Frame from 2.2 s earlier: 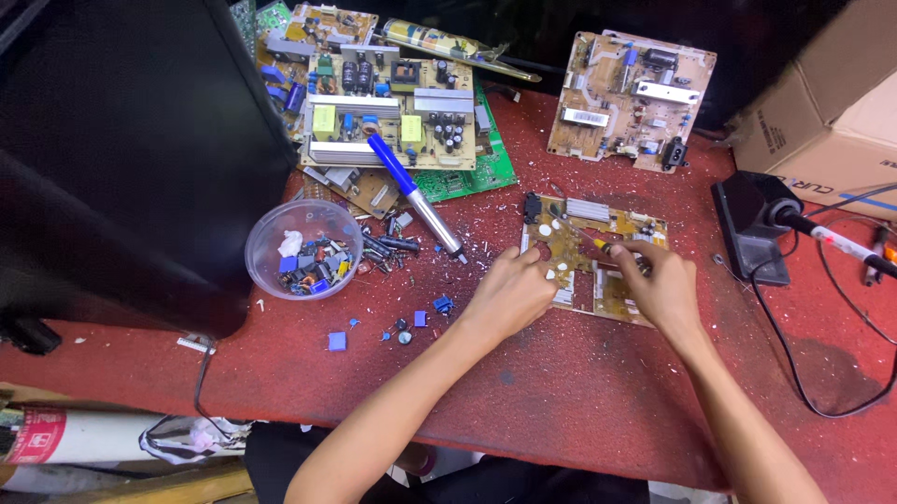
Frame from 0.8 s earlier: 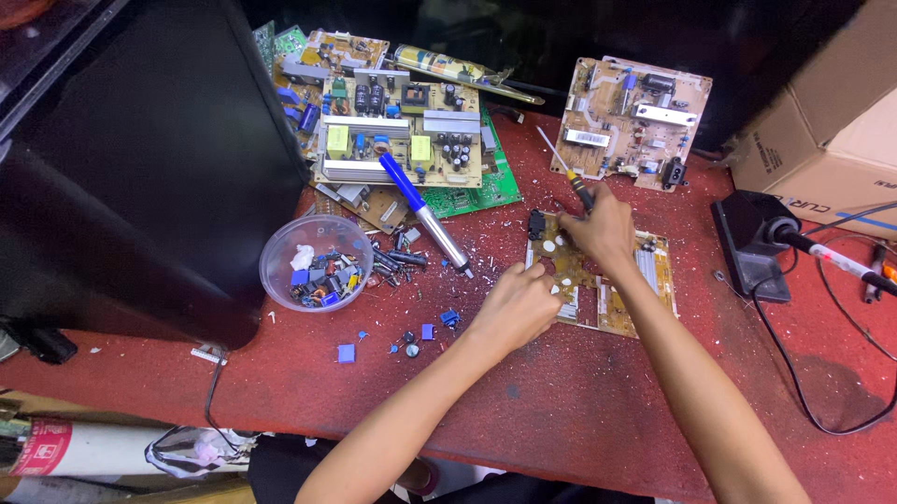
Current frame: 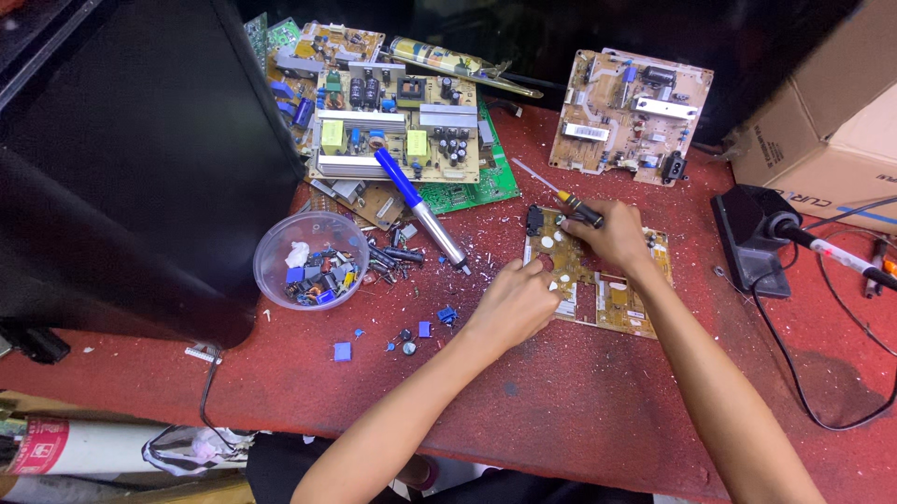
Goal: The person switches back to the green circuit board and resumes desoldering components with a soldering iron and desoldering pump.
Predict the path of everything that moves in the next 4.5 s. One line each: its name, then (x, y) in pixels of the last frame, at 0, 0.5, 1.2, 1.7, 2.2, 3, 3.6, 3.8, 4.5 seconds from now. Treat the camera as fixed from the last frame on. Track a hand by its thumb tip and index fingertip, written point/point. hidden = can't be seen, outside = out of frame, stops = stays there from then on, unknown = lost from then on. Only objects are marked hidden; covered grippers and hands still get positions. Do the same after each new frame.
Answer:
black and yellow screwdriver: (563, 197) (564, 191) (554, 192) (548, 198) (557, 187) (548, 204) (571, 170) (565, 191) (564, 203)
left hand: (548, 316)/(548, 302) (548, 315)/(548, 302) (549, 312)/(545, 312) (549, 305)/(544, 314) (548, 301)/(545, 309) (549, 304)/(544, 314) (547, 303)/(543, 313) (548, 302)/(546, 311) (557, 294)/(558, 294)
right hand: (566, 231)/(574, 221) (565, 219)/(576, 217) (565, 227)/(569, 211) (565, 225)/(568, 211) (563, 221)/(567, 208) (559, 227)/(567, 214) (564, 199)/(575, 190) (566, 219)/(576, 206) (570, 224)/(579, 208)

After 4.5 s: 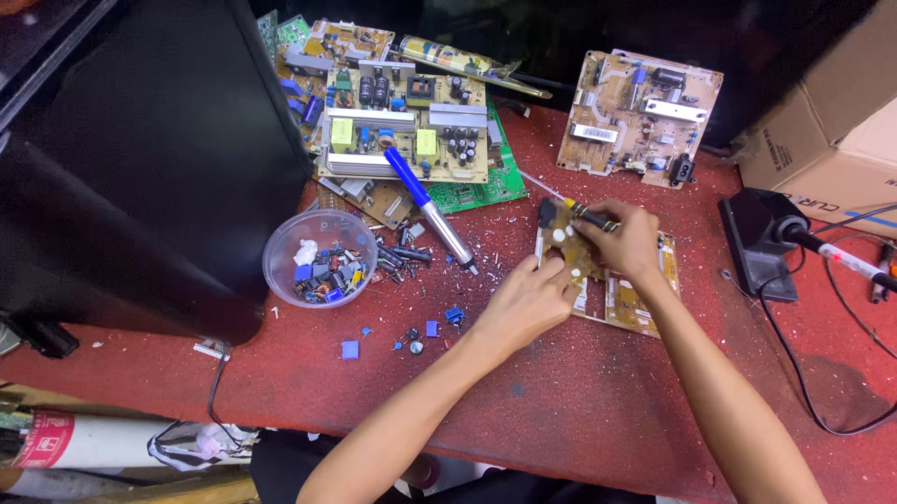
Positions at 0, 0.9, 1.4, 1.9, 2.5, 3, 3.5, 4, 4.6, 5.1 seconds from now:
green and brown circuit board with cutouts: (605, 269) (605, 274) (610, 271) (625, 257) (636, 277) (645, 229) (598, 228) stops
black and yellow screwdriver: (570, 204) (558, 209) (570, 207) (577, 197) (556, 230) (641, 107) (639, 251) (629, 262) (587, 273) (533, 219)
black and white soldering iron: (834, 253) (834, 253) (834, 253) (834, 253) (834, 253) (834, 253) (834, 253) (834, 253) (834, 253) outside
left hand: (564, 295)/(564, 296) (549, 324)/(571, 298) (567, 302)/(586, 293) (568, 258)/(580, 251) (558, 246)/(567, 239) (520, 248)/(559, 205) (483, 216)/(504, 195) (506, 218)/(512, 210) (613, 292)/(613, 284) (526, 222)/(523, 204)
right hand: (576, 226)/(586, 210) (573, 237)/(576, 222) (586, 235)/(582, 217) (598, 226)/(579, 218) (585, 252)/(573, 255) (645, 132)/(644, 134) (646, 270)/(645, 249) (643, 278)/(634, 258) (766, 294)/(791, 296) outside

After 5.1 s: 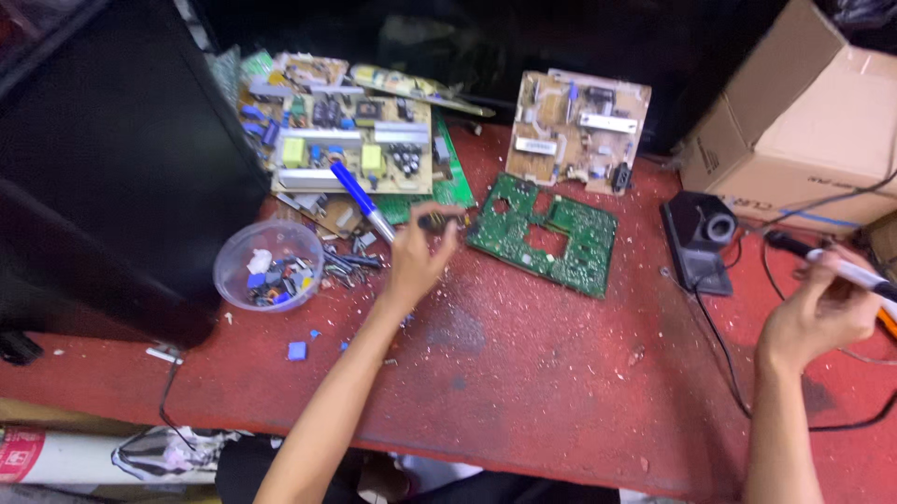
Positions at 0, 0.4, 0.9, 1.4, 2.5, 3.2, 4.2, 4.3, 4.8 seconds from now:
black and white soldering iron: (824, 258) (619, 236) (599, 247) (594, 246) (594, 246) (593, 248) (594, 244) (599, 242) (578, 267)
left hand: (454, 222)/(449, 206) (428, 212)/(411, 191) (426, 213)/(407, 200) (425, 213)/(407, 200) (428, 214)/(409, 200) (423, 213)/(403, 198) (427, 215)/(408, 201) (426, 215)/(407, 201) (440, 220)/(416, 206)
right hand: (843, 255)/(836, 254) (635, 235)/(633, 231) (611, 238)/(605, 239) (609, 238)/(601, 239) (609, 240)/(600, 240) (608, 241)/(601, 240) (610, 239)/(603, 236) (617, 238)/(609, 235) (581, 266)/(582, 259)

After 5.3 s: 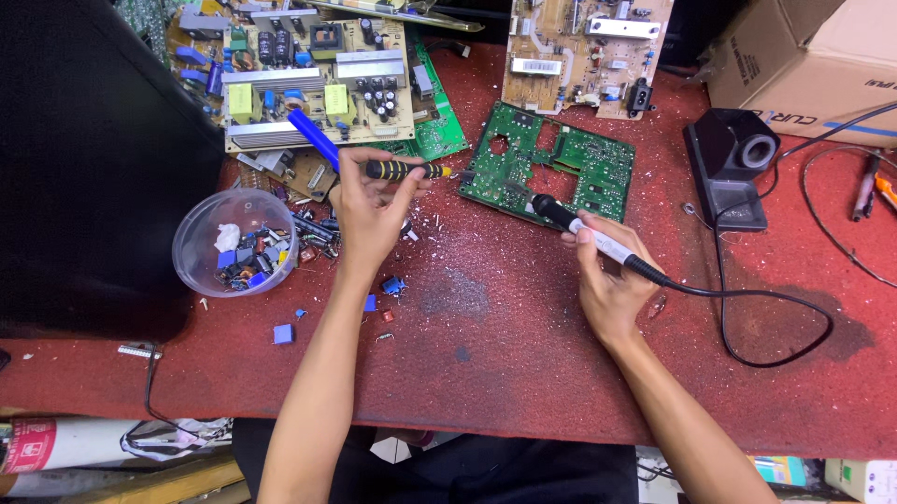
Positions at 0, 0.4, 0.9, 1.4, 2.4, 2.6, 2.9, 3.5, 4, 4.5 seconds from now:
black and yellow screwdriver: (437, 171) (430, 167) (429, 166) (427, 164) (424, 163) stops
black and white soldering iron: (580, 228) (575, 231) (569, 231) (563, 235) (566, 236) (562, 233) (563, 239) (571, 230) stops
left hand: (418, 175)/(389, 161) (409, 172)/(377, 158) (407, 171)/(375, 158) (403, 169)/(370, 157) stops
right hand: (587, 230)/(587, 222) (579, 232)/(579, 227) (569, 233)/(571, 228) (558, 236)/(561, 231) (562, 240)/(567, 235) (557, 236)/(563, 230) (559, 241)/(562, 234) (572, 231)/(571, 227) (580, 229)/(583, 222) (580, 230)/(582, 227)

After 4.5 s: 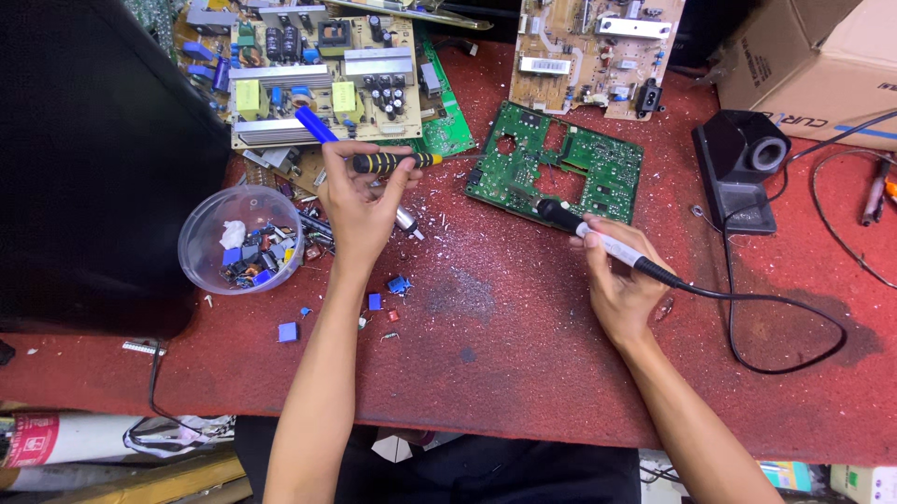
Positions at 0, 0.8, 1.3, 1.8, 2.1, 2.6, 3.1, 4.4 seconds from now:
black and yellow screwdriver: (429, 160) (434, 163) (430, 158) (409, 141) (414, 142) stops
black and white soldering iron: (587, 231) (579, 232) (567, 240) (625, 162) (616, 165) (618, 164) (617, 166) (728, 146)
left hand: (409, 164)/(374, 153) (413, 167)/(380, 156) (408, 163)/(373, 153) (389, 151)/(352, 145) (390, 153)/(353, 148) (392, 151)/(356, 146) stops
right hand: (590, 232)/(592, 229) (577, 234)/(581, 231) (561, 245)/(566, 240) (649, 150)/(637, 154) (635, 149)/(623, 154) (638, 150)/(626, 154) (634, 149)/(622, 153) (768, 143)/(758, 149)

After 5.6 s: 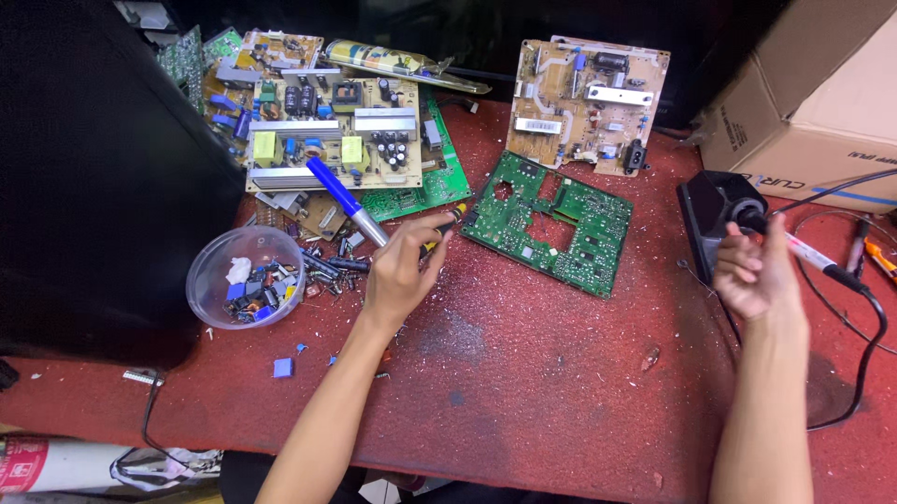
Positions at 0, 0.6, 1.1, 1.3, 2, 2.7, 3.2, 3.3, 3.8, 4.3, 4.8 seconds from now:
green and brown circuit board with cutouts: (548, 224) (548, 224) (548, 223) (547, 225) (534, 258) (529, 254) (529, 254) (529, 254) (529, 254) (529, 254) (527, 273)
black and yellow screwdriver: (455, 216) (590, 236) (653, 206) (647, 202) (539, 259) (542, 257) (531, 269) (538, 260) (536, 260) (540, 244) (595, 234)
left hand: (450, 238)/(439, 235) (550, 343)/(558, 330) (639, 309)/(639, 303) (623, 286)/(621, 284) (571, 380)/(557, 334) (561, 381)/(555, 336) (561, 380)/(556, 337) (560, 377)/(556, 337) (561, 378)/(559, 335) (560, 375)/(558, 335) (551, 366)/(527, 339)
right hand: (778, 212)/(734, 228) (585, 233)/(559, 249) (644, 218)/(652, 190) (640, 226)/(650, 186) (547, 269)/(538, 251) (550, 265)/(544, 250) (537, 276)/(531, 260) (544, 269)/(541, 253) (542, 268)/(537, 252) (548, 253)/(540, 238) (581, 256)/(600, 228)

